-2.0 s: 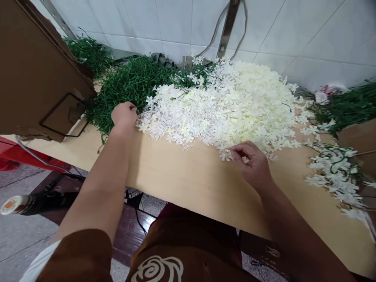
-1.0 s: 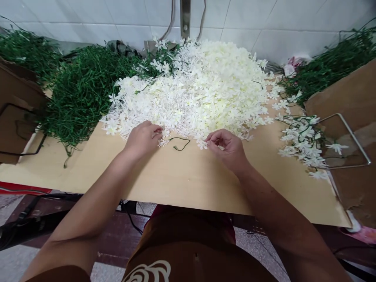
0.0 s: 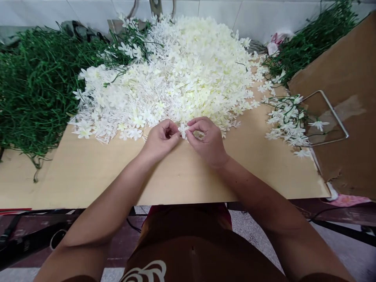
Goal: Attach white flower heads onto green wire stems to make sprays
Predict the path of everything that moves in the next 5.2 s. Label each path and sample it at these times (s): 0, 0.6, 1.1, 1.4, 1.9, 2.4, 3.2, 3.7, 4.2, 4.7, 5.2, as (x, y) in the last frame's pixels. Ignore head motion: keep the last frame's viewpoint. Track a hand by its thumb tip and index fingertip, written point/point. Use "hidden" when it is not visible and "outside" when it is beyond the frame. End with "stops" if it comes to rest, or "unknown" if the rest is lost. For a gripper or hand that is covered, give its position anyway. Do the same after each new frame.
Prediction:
thin forked green wire stem: (167, 138) (167, 138) (167, 138) (168, 138) (162, 126) (172, 125) (175, 152) (175, 149) stops
white flower head: (183, 129) (183, 131) (189, 135) (186, 135) (185, 134) (188, 132) (184, 139) (182, 139) (182, 140) (182, 141) (185, 137)
left hand: (179, 136)/(176, 135) (179, 137)/(177, 136) (154, 129)/(155, 128) (160, 137)/(157, 133) (163, 127)/(160, 125) (174, 136)/(174, 129) (181, 141)/(182, 147) (179, 142)/(174, 151) (180, 143)/(178, 152) (179, 143)/(181, 149) (182, 142)/(186, 149)
right hand: (189, 131)/(190, 135) (188, 133)/(188, 137) (191, 130)/(195, 131) (187, 134)/(192, 136) (184, 135)/(191, 135) (191, 132)/(195, 134) (182, 141)/(190, 141) (180, 141)/(185, 142) (178, 142)/(186, 142) (181, 144)/(185, 146) (181, 139)/(188, 142)

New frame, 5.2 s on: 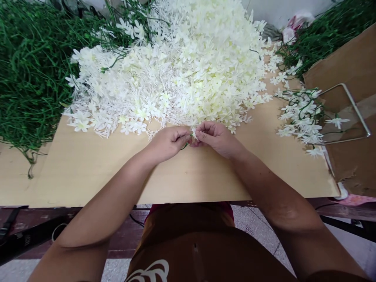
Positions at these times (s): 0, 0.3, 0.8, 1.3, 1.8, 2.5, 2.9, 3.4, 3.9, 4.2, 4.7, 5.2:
thin forked green wire stem: (186, 144) (186, 145) (186, 144) (187, 141) (187, 140) (188, 142) (187, 142) (187, 142) (188, 136) (189, 137) (189, 139) (182, 147)
left hand: (190, 137)/(193, 145) (190, 138)/(193, 145) (191, 136)/(192, 144) (188, 138)/(190, 144) (187, 136)/(193, 143) (188, 136)/(189, 144) (189, 134)/(189, 143) (189, 136)/(189, 143) (189, 131)/(186, 140) (193, 131)/(186, 141) (195, 130)/(187, 141) (192, 132)/(185, 144)
right hand: (191, 134)/(197, 137) (188, 134)/(196, 135) (187, 137)/(195, 136) (183, 138)/(194, 136) (187, 135)/(195, 135) (184, 137)/(195, 136) (184, 137)/(194, 135) (184, 135)/(194, 135) (190, 133)/(196, 133) (189, 137)/(196, 134) stops

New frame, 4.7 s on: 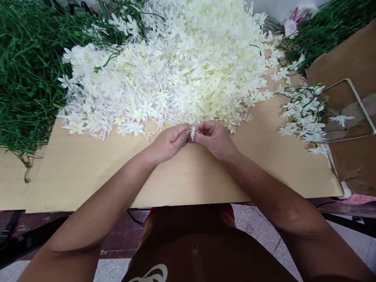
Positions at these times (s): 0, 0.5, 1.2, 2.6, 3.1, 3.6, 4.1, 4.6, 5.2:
thin forked green wire stem: (187, 140) (180, 148) (183, 147) (183, 147) (183, 147) (183, 147) (192, 132) (176, 129) (177, 144)
white flower head: (193, 133) (192, 136) hidden hidden hidden hidden (202, 135) (197, 141) (198, 141)
white flower head: hidden hidden (161, 106) (173, 111) (174, 112) (173, 118) (191, 118) (188, 122) (186, 122)
left hand: (193, 131)/(186, 142) (190, 133)/(184, 145) (148, 106)/(152, 110) (177, 113)/(171, 114) (180, 116)/(177, 118) (183, 115)/(175, 125) (192, 146)/(191, 146) (170, 119)/(172, 111) (188, 124)/(179, 129)
right hand: (188, 136)/(195, 135) (187, 140)/(195, 136) (176, 113)/(171, 116) (175, 108)/(176, 110) (176, 113)/(175, 115) (173, 116)/(177, 118) (192, 117)/(196, 108) (188, 123)/(193, 119) (183, 121)/(190, 120)

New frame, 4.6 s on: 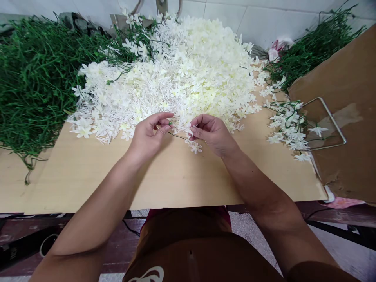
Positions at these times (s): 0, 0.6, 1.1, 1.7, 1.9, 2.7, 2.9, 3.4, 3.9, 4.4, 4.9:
thin forked green wire stem: (177, 136) (178, 148) (177, 150) (175, 153) (174, 154) (174, 149) (175, 149) (175, 153) (176, 155) (179, 137) (211, 133)
white flower head: (196, 146) (197, 146) (196, 148) (193, 151) (191, 152) (194, 148) (195, 147) (192, 153) (190, 155) (200, 147) hidden
white flower head: (189, 129) (187, 129) (184, 132) (181, 137) (180, 138) (183, 132) (185, 134) (184, 139) (185, 141) (195, 130) (224, 127)
left hand: (172, 126)/(174, 119) (188, 131)/(180, 136) (189, 135)/(177, 138) (185, 138)/(177, 141) (184, 139)/(175, 141) (188, 133)/(177, 137) (187, 133)/(178, 137) (188, 136)/(179, 141) (187, 138)/(179, 144) (184, 126)/(179, 136) (170, 117)/(171, 127)
right hand: (188, 130)/(193, 127) (184, 128)/(190, 128) (181, 134)/(187, 131) (176, 140)/(185, 137) (176, 141)/(185, 138) (180, 134)/(184, 133) (181, 136)/(185, 132) (181, 140)/(189, 136) (179, 143)/(189, 138) (191, 131)/(198, 127) unknown

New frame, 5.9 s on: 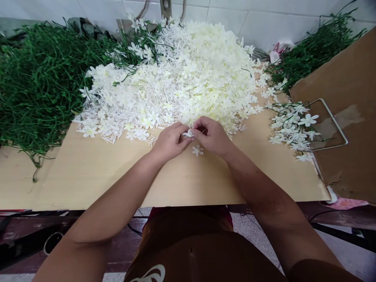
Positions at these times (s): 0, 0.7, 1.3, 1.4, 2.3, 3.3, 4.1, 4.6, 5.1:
white flower head: (189, 134) (188, 124) (188, 124) (188, 123) (187, 125) (182, 132) (183, 132) (187, 132) (187, 130)
left hand: (193, 138)/(190, 136) (191, 127)/(187, 132) (191, 127)/(186, 131) (191, 127)/(185, 131) (188, 128)/(184, 134) (185, 134)/(179, 142) (189, 136)/(181, 143) (193, 130)/(187, 130) (194, 128)/(185, 129)
right hand: (192, 130)/(196, 132) (197, 123)/(200, 122) (191, 126)/(196, 126) (191, 126)/(196, 127) (191, 126)/(196, 128) (189, 132)/(192, 134) (186, 134)/(186, 130) (190, 133)/(191, 133) (189, 131)/(191, 131)

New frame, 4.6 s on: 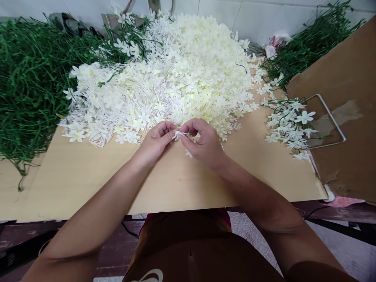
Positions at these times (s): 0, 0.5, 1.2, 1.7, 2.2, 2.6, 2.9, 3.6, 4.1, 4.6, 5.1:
white flower head: (177, 135) (177, 133) (182, 129) (180, 129) (184, 131) (184, 130) (192, 124) (195, 122) (192, 122) (197, 119) (173, 152)
branched green wire stem: (109, 79) (109, 79) (109, 79) (109, 79) (109, 79) (109, 79) (111, 73) (159, 93) (178, 127) (173, 122) (158, 130)
left hand: (185, 132)/(178, 132) (184, 131)/(177, 131) (187, 133)/(178, 129) (182, 131)/(175, 130) (176, 132)/(179, 134) (174, 129)/(179, 130) (120, 80)/(114, 79) (153, 82)/(146, 89) (175, 126)/(175, 131) (157, 104)/(148, 112) (153, 99)/(142, 109)
right hand: (182, 135)/(182, 135) (180, 133)/(183, 133) (175, 132)/(186, 131) (178, 133)/(182, 132) (182, 134)/(184, 133) (187, 133)/(190, 133) (192, 127)/(195, 129) (191, 125)/(198, 124) (192, 125)/(198, 123) (195, 122)/(202, 122) (173, 156)/(179, 154)

